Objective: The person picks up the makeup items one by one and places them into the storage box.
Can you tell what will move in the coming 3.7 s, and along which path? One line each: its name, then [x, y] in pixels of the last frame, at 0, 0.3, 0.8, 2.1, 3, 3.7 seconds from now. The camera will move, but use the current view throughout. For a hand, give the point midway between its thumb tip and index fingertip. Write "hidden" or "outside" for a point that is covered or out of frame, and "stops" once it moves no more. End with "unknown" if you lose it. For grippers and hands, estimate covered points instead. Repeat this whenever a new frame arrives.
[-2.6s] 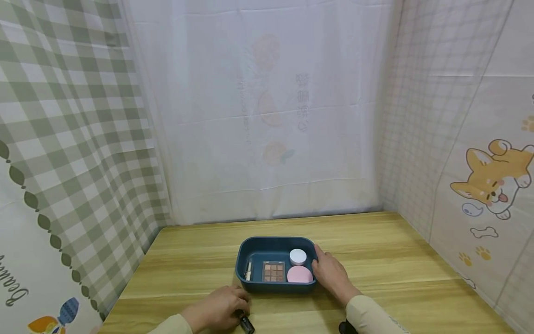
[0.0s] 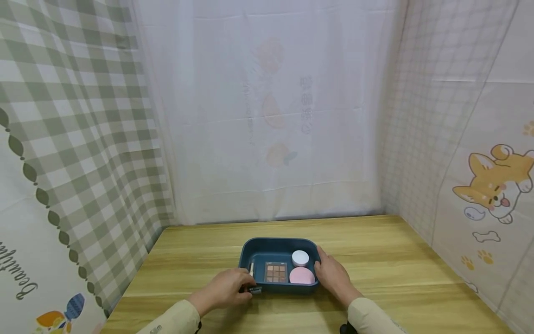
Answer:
black mascara tube: [252, 289] [252, 278] [256, 263] [258, 253] hidden hidden
left hand: [258, 295] [259, 286] [261, 269] [259, 261] [263, 265] unknown

